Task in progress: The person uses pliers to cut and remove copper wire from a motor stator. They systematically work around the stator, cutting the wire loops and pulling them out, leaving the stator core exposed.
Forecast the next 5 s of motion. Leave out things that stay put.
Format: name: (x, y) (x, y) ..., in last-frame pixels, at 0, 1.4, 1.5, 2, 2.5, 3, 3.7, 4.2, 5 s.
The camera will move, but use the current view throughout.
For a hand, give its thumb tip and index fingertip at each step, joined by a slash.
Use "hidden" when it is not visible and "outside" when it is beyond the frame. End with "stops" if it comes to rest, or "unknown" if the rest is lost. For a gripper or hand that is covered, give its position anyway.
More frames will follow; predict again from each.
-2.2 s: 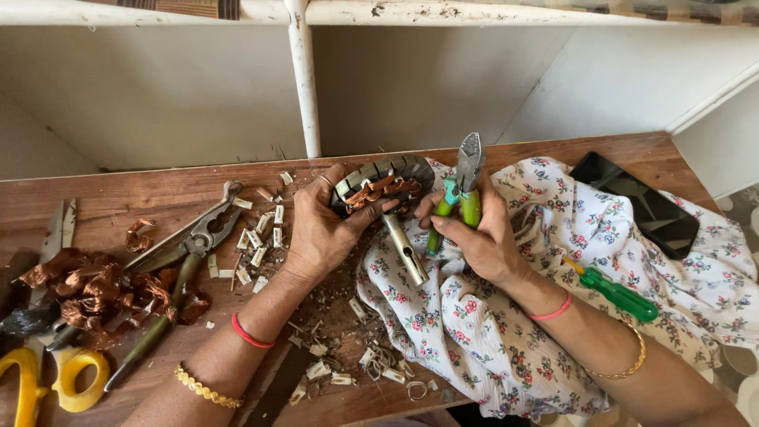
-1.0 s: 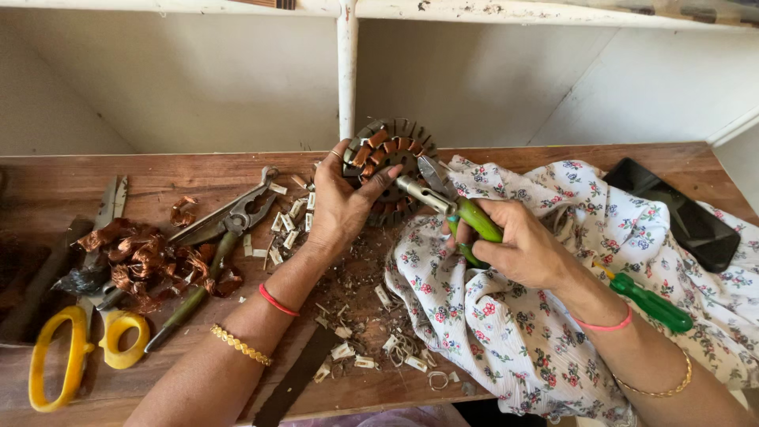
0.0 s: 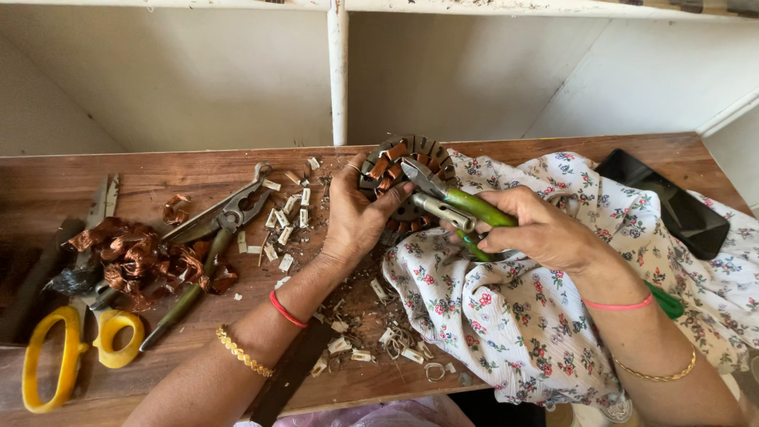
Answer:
left hand: (406, 189)/(383, 154) (410, 191)/(393, 141) (407, 188)/(392, 142) (411, 192)/(393, 147) (412, 190)/(395, 152) (410, 188)/(395, 150) (410, 188)/(389, 148) stops
right hand: (483, 249)/(449, 222) (487, 237)/(462, 222) (481, 233)/(467, 225) (501, 232)/(469, 210) (500, 228)/(472, 217) (480, 237)/(451, 219) (464, 243)/(447, 219) (472, 239)/(449, 214) (448, 236)/(449, 228)

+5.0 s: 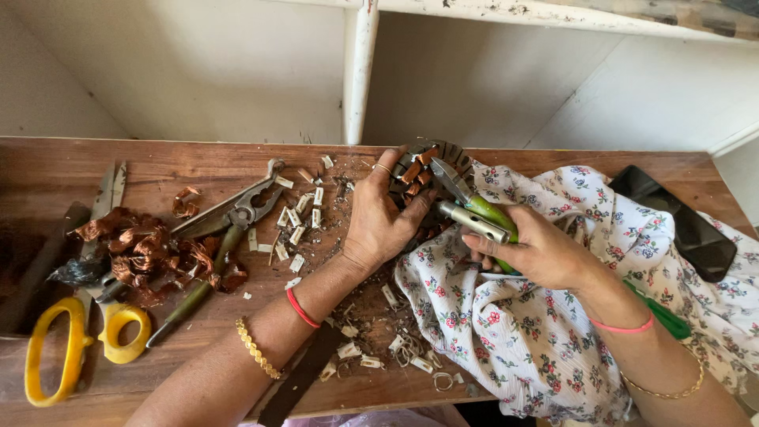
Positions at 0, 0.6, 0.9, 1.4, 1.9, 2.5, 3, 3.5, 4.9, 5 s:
green-handled cutting pliers: (473, 206) (471, 206) (468, 203) (479, 210) (484, 207) (484, 207) (483, 209) (482, 213) stops
right hand: (469, 245)/(469, 236) (468, 250)/(484, 244) (481, 240)/(485, 224) (502, 261)/(477, 243) (515, 256)/(486, 232) (507, 258)/(477, 216) (496, 249)/(488, 218) (486, 259)/(473, 236) (507, 265)/(483, 249) (511, 266)/(485, 250)

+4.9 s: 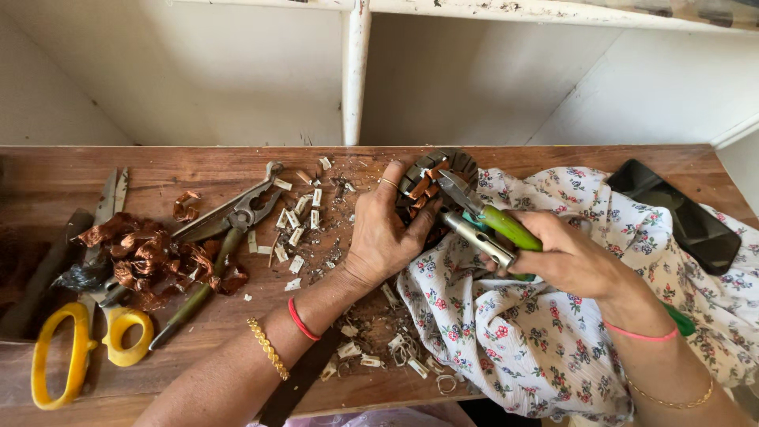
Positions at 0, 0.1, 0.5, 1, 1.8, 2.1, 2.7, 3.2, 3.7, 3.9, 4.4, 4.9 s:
right hand: (508, 266)/(483, 251) (512, 268)/(486, 251) (509, 267)/(487, 254) (497, 261)/(485, 249) (497, 258)/(475, 234) (493, 258)/(480, 241) (484, 249)/(488, 232) (483, 248)/(490, 231) (488, 255)/(475, 240) (487, 256)/(481, 243) (465, 254)/(474, 237) (465, 246)/(468, 235)

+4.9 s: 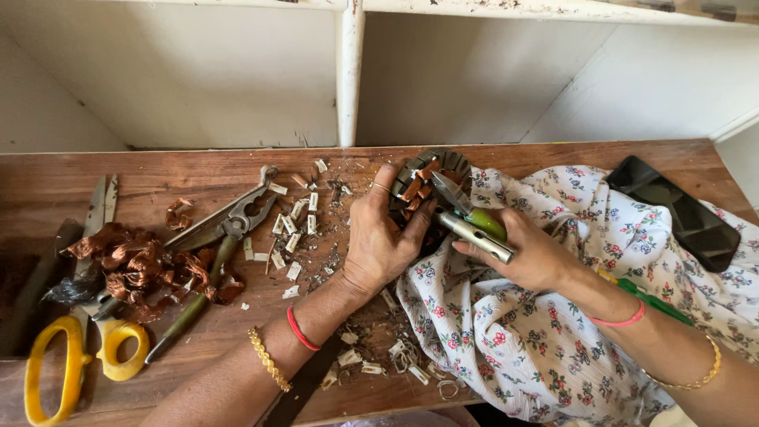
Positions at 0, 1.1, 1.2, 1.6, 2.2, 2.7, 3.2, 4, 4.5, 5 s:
green-handled cutting pliers: (471, 213) (476, 212) (478, 213) (477, 211) (478, 217) (477, 216) (474, 217) (484, 212) (492, 214) (500, 213)
right hand: (462, 249)/(464, 237) (499, 261)/(477, 247) (498, 259)/(496, 253) (495, 254)/(490, 248) (487, 252)/(484, 234) (471, 273)/(476, 238) (463, 267)/(463, 243) (501, 250)/(499, 246) (511, 252)/(506, 245) (519, 249)/(529, 239)

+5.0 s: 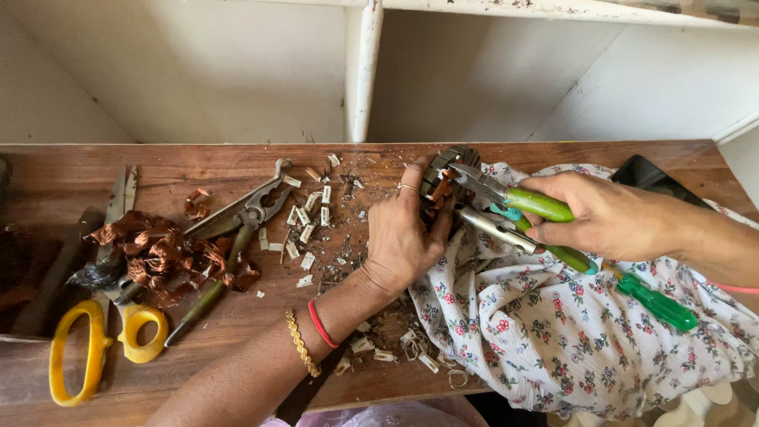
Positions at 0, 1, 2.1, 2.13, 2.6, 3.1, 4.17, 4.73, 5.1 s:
green-handled cutting pliers: (511, 205) (514, 223) (508, 219) (507, 219) (505, 217) (502, 220) (490, 227) (492, 229) (494, 222)
left hand: (448, 206)/(423, 156) (458, 217)/(441, 162) (453, 210)/(437, 156) (452, 210)/(435, 157) (452, 212)/(440, 158) stops
right hand: (529, 241)/(539, 231) (506, 269)/(537, 247) (515, 240)/(498, 236) (511, 241)/(504, 237) (518, 245)/(515, 235) (489, 285)/(501, 252) (479, 286)/(491, 240) (478, 272)/(483, 235) (486, 269)/(483, 247)

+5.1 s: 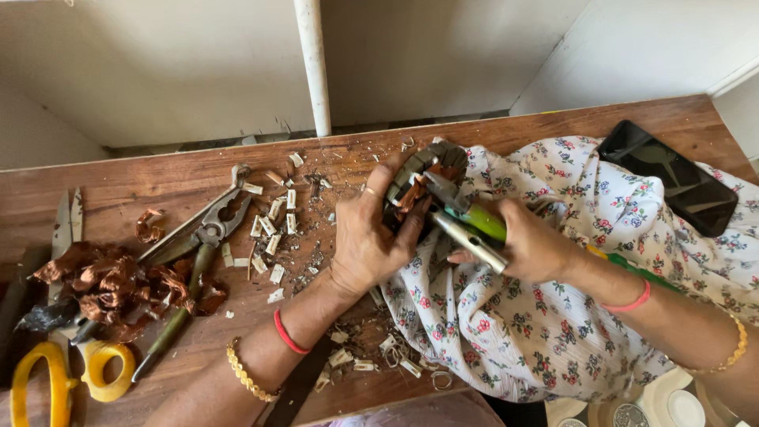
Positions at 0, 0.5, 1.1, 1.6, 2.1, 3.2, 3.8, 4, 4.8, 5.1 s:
green-handled cutting pliers: (467, 212) (512, 216) (485, 210) (472, 206) (473, 204) (467, 209) (467, 212) (467, 213) (471, 204) (485, 190)
left hand: (418, 205)/(401, 155) (425, 212)/(417, 159) (421, 207)/(408, 154) (421, 203)/(403, 148) (421, 204)/(397, 152) (420, 210)/(402, 158) (417, 214)/(395, 157) (416, 215)/(398, 158) (422, 212)/(418, 155) (412, 197)/(396, 147)
right hand: (461, 263)/(458, 238) (549, 266)/(537, 246) (515, 254)/(496, 239) (476, 239)/(469, 221) (478, 226)/(484, 195) (450, 268)/(452, 218) (456, 249)/(449, 212) (458, 250)/(447, 203) (486, 256)/(471, 243) (491, 225)/(486, 203)

